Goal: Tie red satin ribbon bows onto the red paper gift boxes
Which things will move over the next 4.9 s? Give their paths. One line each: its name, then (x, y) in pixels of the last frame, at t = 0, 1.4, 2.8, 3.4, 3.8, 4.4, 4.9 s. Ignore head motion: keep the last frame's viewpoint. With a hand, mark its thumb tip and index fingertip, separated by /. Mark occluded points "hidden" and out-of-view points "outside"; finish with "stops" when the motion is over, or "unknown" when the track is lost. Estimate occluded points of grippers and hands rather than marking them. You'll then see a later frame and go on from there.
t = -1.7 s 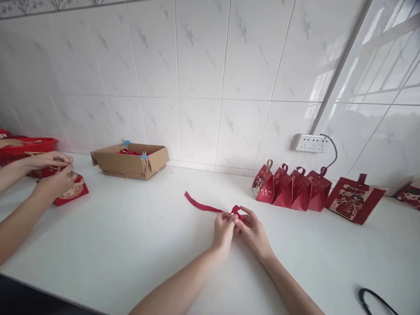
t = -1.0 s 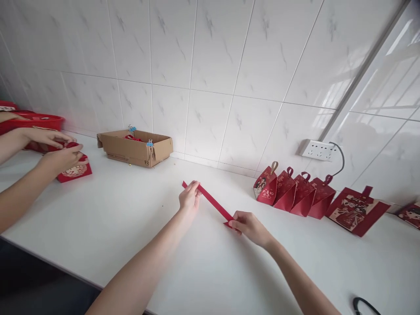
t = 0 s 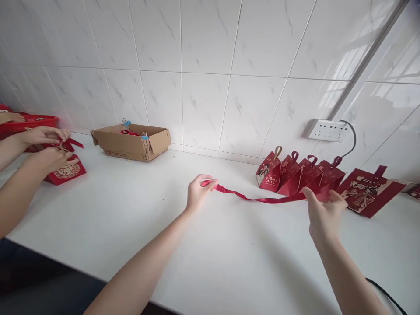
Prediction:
red satin ribbon: (264, 200) (233, 195) (254, 204) (258, 196) (257, 194) (254, 193) (251, 188)
left hand: (217, 183)/(213, 181) (190, 172)/(182, 171) (231, 203)/(227, 208) (215, 187)/(214, 191) (208, 181)/(208, 185) (202, 177)/(200, 180) (193, 173)/(191, 176)
right hand: (306, 185)/(317, 185) (254, 202)/(257, 215) (276, 199)/(281, 213) (297, 200)/(298, 214) (299, 199)/(302, 216) (300, 201)/(302, 216) (305, 200)/(305, 216)

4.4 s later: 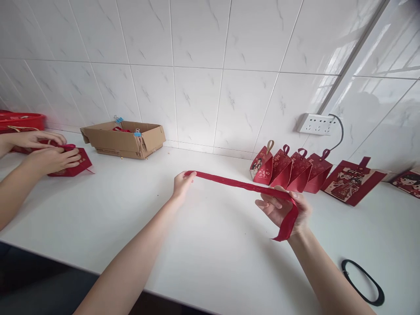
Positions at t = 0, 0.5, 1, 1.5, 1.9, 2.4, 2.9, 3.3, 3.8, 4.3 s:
red satin ribbon: (247, 186) (243, 181) (231, 178) (231, 176) (224, 198) (221, 218) (218, 222) (218, 224) (221, 223) (222, 223)
left hand: (196, 172)/(194, 176) (187, 169)/(186, 172) (178, 169)/(176, 172) (169, 172)/(167, 172) (167, 166)/(169, 173) (215, 178)/(215, 185) (237, 201)/(237, 200) (230, 189)/(230, 192) (233, 198)/(231, 191) (234, 197)/(233, 200)
right hand: (288, 191)/(290, 205) (293, 190)/(293, 204) (276, 182)/(279, 181) (274, 183)/(275, 175) (263, 182)/(259, 188) (247, 188)/(243, 195) (237, 195)/(243, 214) (235, 201)/(242, 218) (234, 199)/(235, 203) (236, 198)/(236, 202)

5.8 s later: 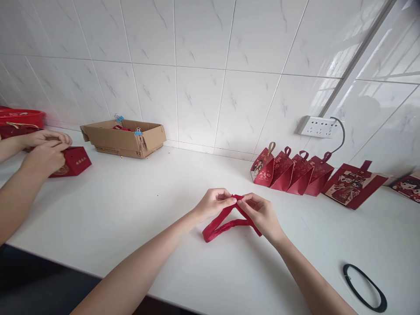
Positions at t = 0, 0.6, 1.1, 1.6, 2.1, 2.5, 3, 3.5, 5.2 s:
red satin ribbon: (224, 227) (224, 228) (224, 228) (224, 227) (226, 226) (226, 227) (226, 229) (225, 229) (238, 193)
left hand: (238, 200)/(231, 205) (237, 201)/(234, 203) (236, 200)/(233, 203) (236, 200)/(233, 203) (237, 200)/(233, 203) (236, 200)/(232, 203) (236, 200)/(232, 203) (237, 199)/(236, 206) (202, 173)/(200, 177)
right hand: (238, 199)/(239, 206) (238, 199)/(240, 210) (238, 200)/(239, 209) (238, 199)/(239, 208) (238, 200)/(239, 208) (239, 200)/(239, 203) (239, 200)/(238, 202) (239, 200)/(238, 203) (254, 193)/(260, 208)

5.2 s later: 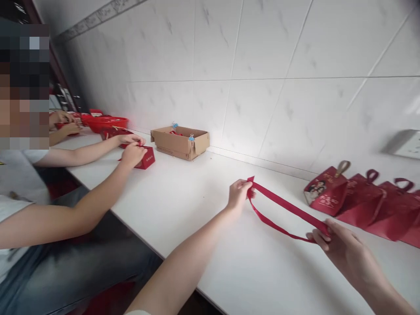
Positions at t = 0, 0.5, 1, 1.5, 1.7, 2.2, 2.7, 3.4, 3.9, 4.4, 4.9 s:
red satin ribbon: (299, 213) (307, 219) (290, 256) (289, 251) (289, 250) (290, 252) (291, 256) (290, 252) stops
left hand: (253, 182)/(250, 186) (261, 184)/(260, 189) (290, 215)/(288, 225) (292, 221)/(293, 216) (292, 219)/(292, 215) (294, 218)/(290, 218) (301, 221)/(293, 223) (300, 218)/(294, 223) (300, 221)/(294, 223) stops
right hand: (324, 218)/(331, 239) (321, 214)/(328, 239) (297, 221)/(293, 229) (296, 221)/(294, 229) (297, 220)/(294, 227) (299, 221)/(298, 228) (301, 225)/(296, 225) (304, 227)/(298, 227) (304, 229)/(296, 228) (298, 223)/(294, 231) (296, 224)/(296, 236)

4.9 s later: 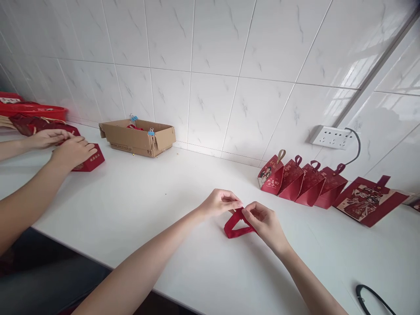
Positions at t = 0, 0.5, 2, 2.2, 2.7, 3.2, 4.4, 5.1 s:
left hand: (246, 205)/(241, 207) (244, 210)/(241, 212) (243, 214)/(237, 213) (244, 215)/(238, 215) (242, 208)/(237, 212) (243, 210)/(237, 213) (240, 199)/(232, 205) (244, 217)/(238, 221)

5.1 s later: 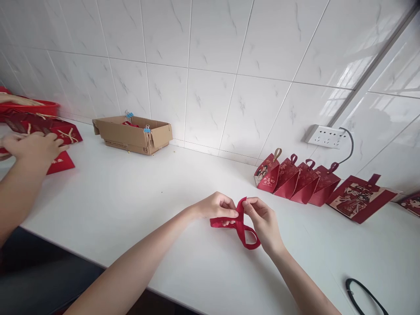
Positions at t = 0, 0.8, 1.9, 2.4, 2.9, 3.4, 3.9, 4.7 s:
left hand: (239, 215)/(234, 218) (239, 196)/(233, 210) (240, 204)/(236, 207) (239, 207)/(236, 208) (242, 208)/(239, 212) (240, 209)/(236, 213) stops

